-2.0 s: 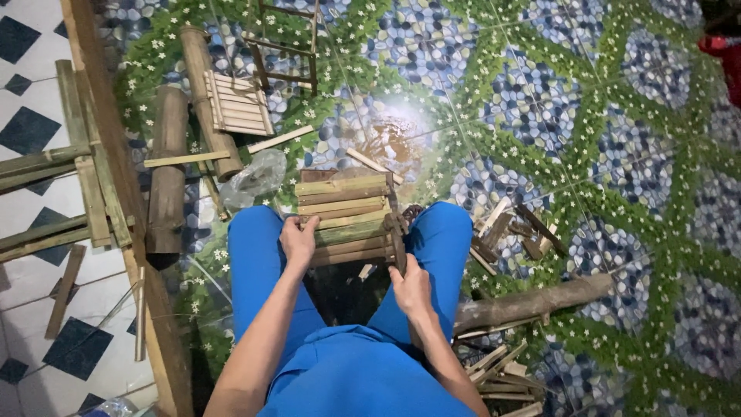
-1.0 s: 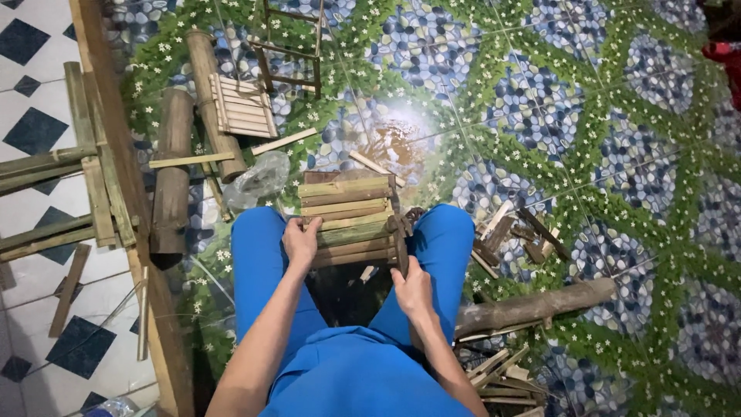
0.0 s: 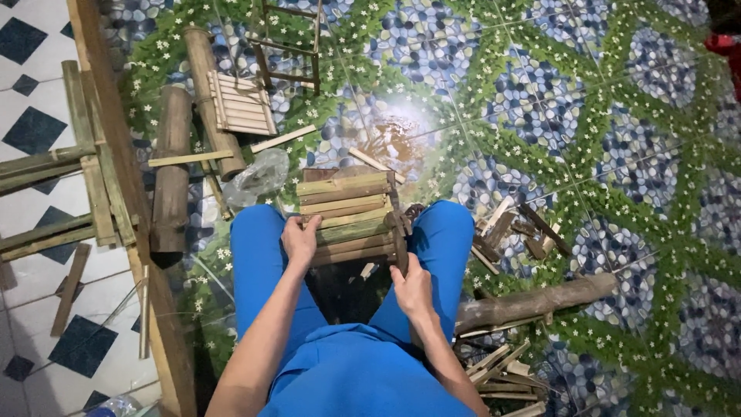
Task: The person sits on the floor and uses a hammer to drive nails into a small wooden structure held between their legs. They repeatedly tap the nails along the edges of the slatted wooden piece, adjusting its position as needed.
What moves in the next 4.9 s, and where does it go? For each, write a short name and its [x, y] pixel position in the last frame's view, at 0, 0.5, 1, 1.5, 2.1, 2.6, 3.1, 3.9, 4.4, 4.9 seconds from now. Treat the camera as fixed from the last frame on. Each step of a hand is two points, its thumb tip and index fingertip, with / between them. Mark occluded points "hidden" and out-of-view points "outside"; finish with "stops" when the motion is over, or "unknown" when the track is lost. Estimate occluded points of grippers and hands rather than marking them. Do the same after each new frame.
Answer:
claw hammer: [401, 251] [400, 252] [411, 248] [406, 239] [395, 215] [393, 228] [407, 239] [398, 242] [396, 243] [398, 249]
left hand: [318, 217]/[303, 221] [318, 219]/[305, 225] [319, 219]/[292, 209] [367, 235]/[360, 209] [361, 237]/[359, 209] [315, 213]/[295, 203] [313, 211]/[308, 219] [307, 208]/[295, 211] stops
right hand: [393, 268]/[398, 261] [393, 267]/[398, 263] [403, 260]/[408, 257] [397, 250]/[402, 242] [389, 233]/[398, 217] [387, 248]/[398, 227] [398, 252]/[404, 243] [389, 257]/[397, 247] [388, 258]/[394, 249] [391, 263]/[398, 256]

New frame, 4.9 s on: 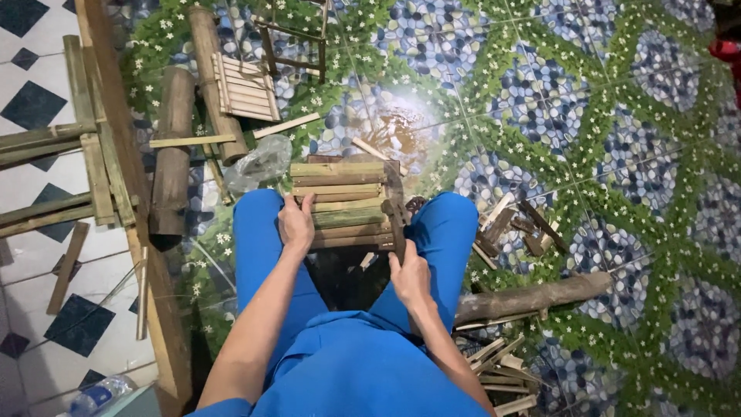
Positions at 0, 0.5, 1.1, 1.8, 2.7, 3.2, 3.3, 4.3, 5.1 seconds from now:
claw hammer: [399, 241] [400, 257] [405, 248] [405, 236] [349, 235] [322, 236] [321, 236] [365, 221] [325, 216]
left hand: [311, 196]/[296, 199] [301, 193]/[302, 202] [300, 197]/[294, 197] [310, 217]/[304, 198] [287, 192]/[294, 202] [269, 198]/[292, 206] [272, 196]/[295, 205] [313, 207]/[310, 208] [315, 207]/[312, 213]
right hand: [391, 254]/[399, 248] [394, 273]/[400, 266] [399, 266]/[403, 262] [396, 249]/[403, 242] [347, 252]/[351, 240] [323, 251]/[332, 246] [323, 253]/[331, 247] [362, 238]/[366, 225] [322, 231]/[331, 218]

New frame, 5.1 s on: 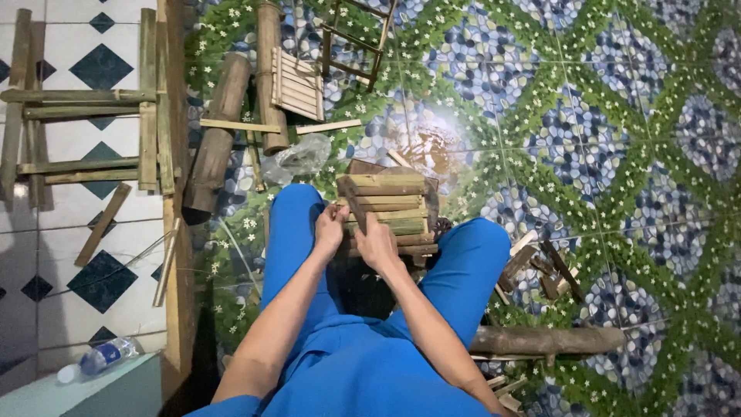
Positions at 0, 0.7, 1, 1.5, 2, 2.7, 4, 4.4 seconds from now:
claw hammer: [360, 217] [357, 207] [389, 212] [433, 210] [430, 215] [366, 202] [435, 208] [430, 218]
left hand: [349, 207]/[344, 212] [347, 207]/[343, 210] [342, 204]/[343, 205] [349, 206]/[338, 205] [351, 205]/[342, 204] [349, 206]/[347, 212] [351, 204]/[342, 203] [354, 208]/[339, 191]
right hand: [355, 230]/[365, 219] [350, 214]/[360, 216] [384, 225]/[387, 215] [422, 222]/[428, 219] [424, 229]/[431, 222] [361, 211]/[367, 206] [427, 220]/[433, 216] [425, 230]/[433, 221]

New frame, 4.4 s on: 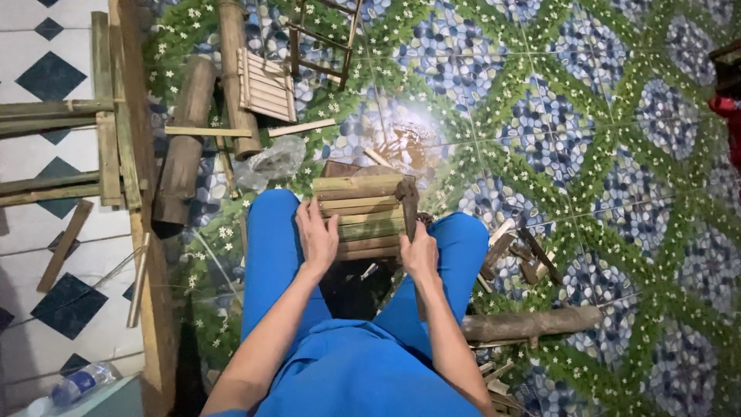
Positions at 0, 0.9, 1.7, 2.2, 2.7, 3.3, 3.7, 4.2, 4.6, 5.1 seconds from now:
claw hammer: [410, 221] [416, 239] [416, 258] [420, 262] [417, 270] [420, 259] [419, 258] [421, 260] [424, 267] [421, 256]
left hand: [333, 215]/[316, 198] [324, 192]/[322, 193] [336, 226]/[310, 207] [339, 239]/[316, 228] [335, 236]/[318, 226] [341, 223]/[322, 217] [345, 235]/[328, 215] [339, 222]/[324, 217] [338, 224]/[324, 220] [334, 225]/[324, 224]
right hand: [405, 234]/[413, 225] [407, 254]/[416, 245] [408, 274]/[415, 265] [411, 278]/[417, 269] [411, 286]/[417, 279] [412, 273]/[418, 265] [410, 270]/[417, 263] [411, 273]/[419, 265] [413, 282]/[420, 274] [411, 271]/[419, 263]

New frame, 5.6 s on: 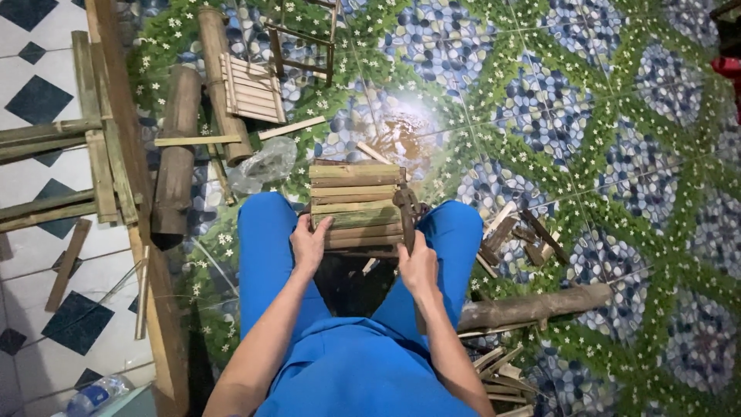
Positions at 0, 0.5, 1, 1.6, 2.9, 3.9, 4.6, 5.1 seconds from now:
claw hammer: [409, 231] [407, 217] [408, 206] [408, 195] [372, 193] [373, 217] [410, 223] [418, 234]
right hand: [400, 247]/[409, 237] [400, 235]/[410, 224] [401, 221]/[409, 211] [402, 206]/[411, 197] [368, 208]/[374, 199] [366, 233]/[373, 221] [403, 234]/[410, 228] [411, 245]/[417, 236]

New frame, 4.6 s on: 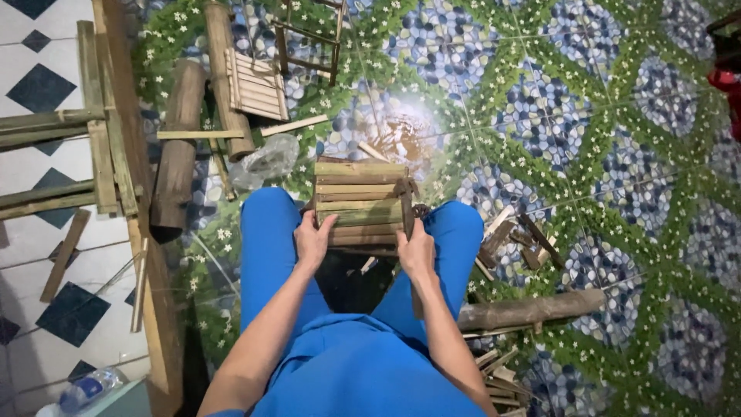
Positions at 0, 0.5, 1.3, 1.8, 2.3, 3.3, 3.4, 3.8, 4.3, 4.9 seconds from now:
claw hammer: [409, 220] [416, 231] [415, 243] [419, 257] [418, 268] [412, 226] [412, 219] [410, 202] [409, 190] [414, 206]
left hand: [334, 215]/[319, 214] [334, 216]/[320, 214] [334, 217]/[318, 215] [335, 216]/[317, 215] [334, 215]/[318, 216] [332, 214]/[316, 215] [334, 214]/[315, 215] [334, 215]/[316, 216] [331, 214]/[317, 215] [317, 179]/[306, 179]
right hand: [401, 231]/[408, 225] [409, 242]/[415, 232] [406, 257]/[412, 248] [407, 273]/[414, 264] [408, 286]/[417, 276] [405, 239]/[413, 230] [404, 232]/[413, 223] [403, 215]/[410, 212] [400, 204]/[408, 193] [407, 216]/[414, 211]

